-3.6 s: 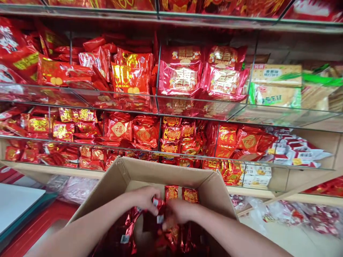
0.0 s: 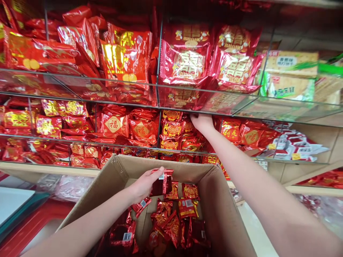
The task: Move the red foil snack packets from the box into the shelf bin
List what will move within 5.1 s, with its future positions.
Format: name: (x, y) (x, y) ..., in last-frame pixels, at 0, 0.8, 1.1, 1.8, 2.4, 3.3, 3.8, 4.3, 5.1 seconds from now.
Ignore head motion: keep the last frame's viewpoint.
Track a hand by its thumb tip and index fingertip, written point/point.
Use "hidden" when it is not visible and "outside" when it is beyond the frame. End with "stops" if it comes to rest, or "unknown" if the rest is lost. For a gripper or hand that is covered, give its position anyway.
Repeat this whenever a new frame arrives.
red foil snack packet: (162, 183) (171, 167) (172, 173) (172, 176) (197, 129) (191, 127) hidden hidden hidden
left hand: (165, 168)/(172, 173) (158, 159)/(171, 160) (168, 176)/(168, 156) (171, 180)/(164, 178) (170, 182)/(169, 180) (160, 214)/(163, 203) unknown
right hand: (192, 114)/(192, 114) (179, 178)/(177, 172) (190, 174)/(184, 161) (173, 194)/(169, 175) (203, 134)/(199, 119) (190, 127)/(193, 117) (189, 136)/(198, 122) (178, 158)/(174, 150) (178, 174)/(168, 169)

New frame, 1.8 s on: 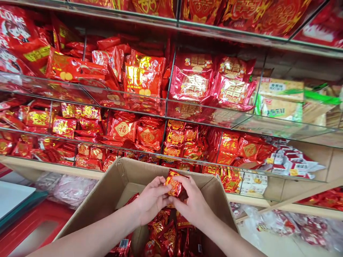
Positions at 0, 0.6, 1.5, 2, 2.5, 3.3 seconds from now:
red foil snack packet: (174, 183) (199, 141) (193, 138) hidden hidden hidden
left hand: (173, 188)/(167, 185) (172, 190)/(171, 188) (160, 223)/(163, 213) unknown
right hand: (174, 202)/(172, 182) (205, 146)/(201, 132) (192, 138)/(196, 129) (192, 147)/(201, 134) (181, 167)/(178, 159) (180, 182)/(171, 176)

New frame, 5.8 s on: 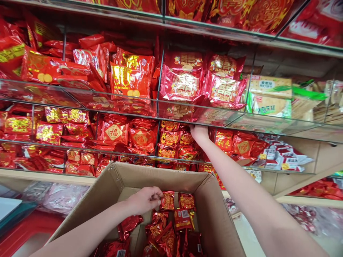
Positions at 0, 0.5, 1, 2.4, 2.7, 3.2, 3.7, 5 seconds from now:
red foil snack packet: (130, 225) (129, 226) (136, 235) (166, 200) (167, 193) (166, 197) (177, 186) (203, 152)
left hand: (162, 203)/(164, 200) (129, 230)/(136, 213) (139, 236)/(138, 225) (165, 187)/(163, 182) (165, 190)/(164, 187) (165, 194)/(163, 190) (161, 186)/(160, 190) (161, 202)/(160, 198)
right hand: (191, 123)/(192, 119) (191, 140)/(190, 139) (173, 189)/(171, 192) (171, 195)/(172, 186) (172, 191)/(175, 183) (172, 197)/(175, 188) (182, 190)/(181, 180) (204, 155)/(211, 150)

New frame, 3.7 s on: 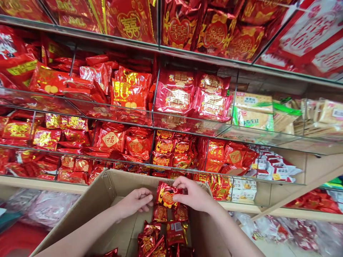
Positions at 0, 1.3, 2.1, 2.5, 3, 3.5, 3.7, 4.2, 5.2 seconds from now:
red foil snack packet: (168, 195) (197, 161) (194, 164) hidden hidden hidden hidden hidden hidden
red foil snack packet: (160, 213) (160, 213) (160, 213) (160, 213) (160, 213) (160, 215) (162, 216) (156, 216) (198, 164)
left hand: (154, 196)/(153, 200) (154, 212)/(154, 209) (147, 220)/(149, 213) (144, 225)/(147, 216) (140, 238)/(145, 226) (143, 232)/(148, 221) (144, 232)/(149, 221) (144, 223)/(149, 206) (152, 189)/(155, 189)
right hand: (175, 200)/(174, 190) (198, 165)/(204, 159) (199, 163)/(199, 164) (196, 162)/(196, 164) (174, 220)/(173, 215) (162, 227)/(160, 204) (165, 231)/(163, 208) (158, 222)/(158, 212) (198, 166)/(203, 158)

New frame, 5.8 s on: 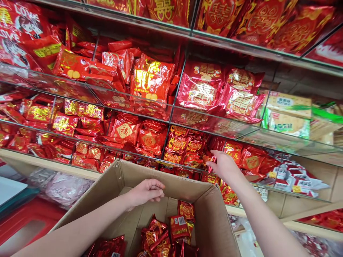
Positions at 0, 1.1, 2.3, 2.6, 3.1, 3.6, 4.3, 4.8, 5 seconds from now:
red and gold foil snack packet: (180, 227) (180, 227) (181, 226) (171, 213) (166, 191) (169, 192) (169, 180) (198, 147) (197, 144)
left hand: (165, 191)/(165, 189) (164, 198)/(164, 195) (148, 231)/(152, 221) (162, 203)/(161, 204) (166, 181)/(163, 180) (167, 187)/(167, 180) (167, 185)/(165, 179) (167, 200)/(166, 198) (165, 204)/(165, 201)
right hand: (207, 160)/(209, 151) (207, 168)/(210, 168) (176, 232)/(178, 228) (171, 217)/(171, 213) (179, 185)/(172, 180) (172, 190)/(173, 180) (174, 186)/(173, 180) (205, 148)/(201, 140) (198, 148)/(200, 139)

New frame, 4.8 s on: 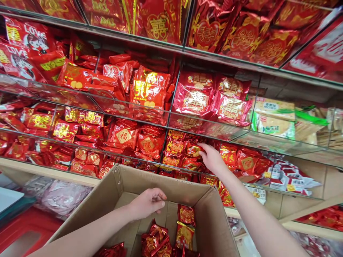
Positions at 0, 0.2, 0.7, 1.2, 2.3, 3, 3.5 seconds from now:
red and gold foil snack packet: (184, 235) (184, 235) (184, 235) (184, 235) (185, 195) (201, 155) (194, 152)
left hand: (166, 204)/(165, 202) (164, 208)/(164, 205) (155, 229)/(158, 221) unknown
right hand: (202, 151)/(198, 144) (195, 151)/(197, 142) (192, 154)/(198, 142) (198, 152)/(205, 143) (197, 163)/(194, 161) (203, 159)/(203, 152) (198, 151)/(197, 144)

